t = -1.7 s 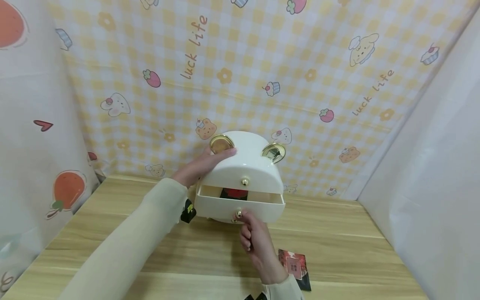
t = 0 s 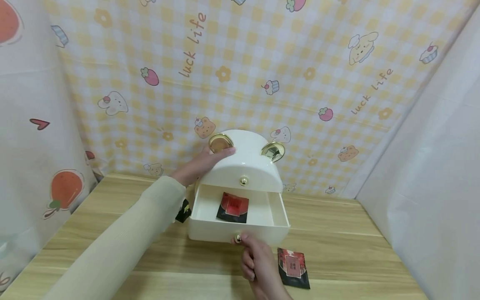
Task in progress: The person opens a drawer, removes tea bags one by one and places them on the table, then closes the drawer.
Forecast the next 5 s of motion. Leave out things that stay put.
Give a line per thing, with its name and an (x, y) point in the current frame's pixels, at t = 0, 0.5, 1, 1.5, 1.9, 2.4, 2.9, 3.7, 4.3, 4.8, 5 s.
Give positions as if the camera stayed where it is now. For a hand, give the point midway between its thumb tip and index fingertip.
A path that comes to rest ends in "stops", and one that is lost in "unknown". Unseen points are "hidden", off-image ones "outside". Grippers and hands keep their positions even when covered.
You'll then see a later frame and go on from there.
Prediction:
red and black tea bag: (233, 208) (233, 208) (233, 208) (233, 208) (233, 208) (233, 208) (233, 208) (233, 208) (230, 217) (225, 219) (224, 220)
right hand: (233, 239) (234, 247) (232, 253) (232, 256) (239, 266) (249, 234) (248, 214) (242, 218) (241, 219) stops

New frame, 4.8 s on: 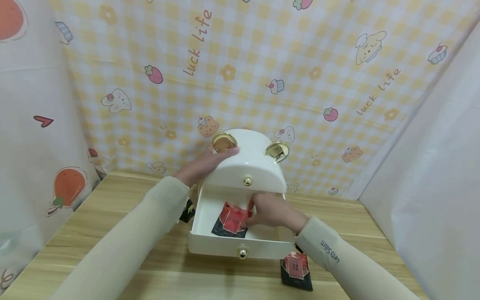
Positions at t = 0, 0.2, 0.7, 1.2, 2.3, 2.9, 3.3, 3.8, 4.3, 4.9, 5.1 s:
red and black tea bag: (232, 221) (230, 222) (230, 222) (231, 221) (256, 205) (311, 229) (340, 247) (339, 255) (334, 271) (328, 272) (329, 272)
right hand: (245, 222) (244, 222) (242, 228) (243, 225) (268, 201) (323, 220) (346, 239) (346, 251) (338, 264) (331, 266) (330, 266)

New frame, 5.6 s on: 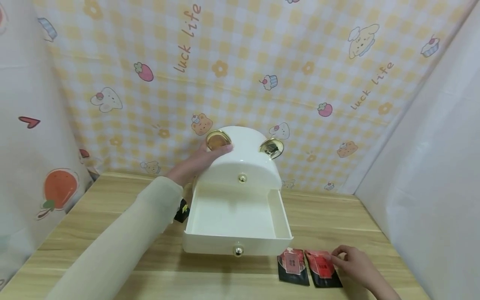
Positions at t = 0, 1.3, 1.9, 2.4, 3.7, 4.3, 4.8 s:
white rectangular drawer with gold knob: (238, 223) (238, 223) (238, 223) (238, 222) (238, 211) (236, 204) (237, 201)
right hand: (327, 260) (233, 271) (228, 259) (231, 256) (233, 230) (230, 219) (231, 211)

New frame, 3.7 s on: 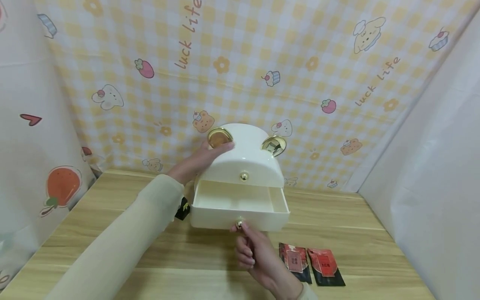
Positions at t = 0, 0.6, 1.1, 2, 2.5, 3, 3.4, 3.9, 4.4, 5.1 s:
white rectangular drawer with gold knob: (240, 209) (238, 202) (239, 200) (240, 194) stops
right hand: (234, 228) (231, 217) (233, 209) (235, 199) (234, 199) (235, 198) (235, 199) (229, 217) stops

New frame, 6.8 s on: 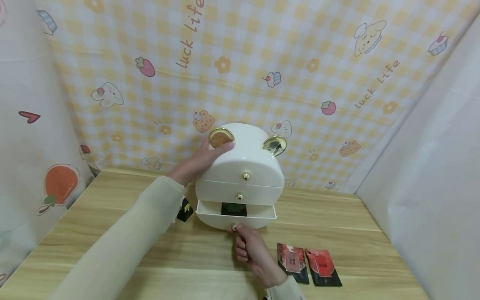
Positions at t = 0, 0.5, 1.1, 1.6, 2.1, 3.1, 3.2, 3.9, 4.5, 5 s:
white rounded drawer with gold knob: (235, 216) (236, 219) (236, 224) (236, 227) (235, 231) stops
right hand: (229, 230) (228, 236) (228, 246) (227, 253) (227, 260) (226, 266) (226, 267) (225, 278) (241, 254) (242, 232)

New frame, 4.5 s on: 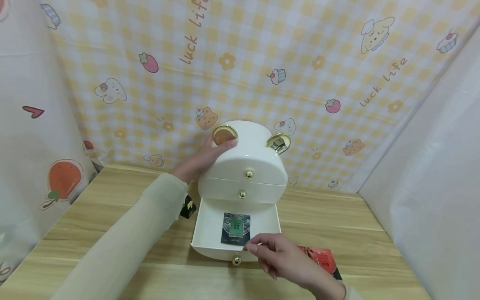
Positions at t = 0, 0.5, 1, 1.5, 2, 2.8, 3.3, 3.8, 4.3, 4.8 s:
green and black tea bag: (236, 229) (236, 229) (236, 229) (237, 229) (236, 230) (235, 229) (249, 219) (278, 224) (314, 236) (339, 250)
right hand: (243, 252) (245, 230) (242, 226) (240, 226) (239, 230) (242, 229) (257, 219) (288, 222) (322, 231) (351, 247)

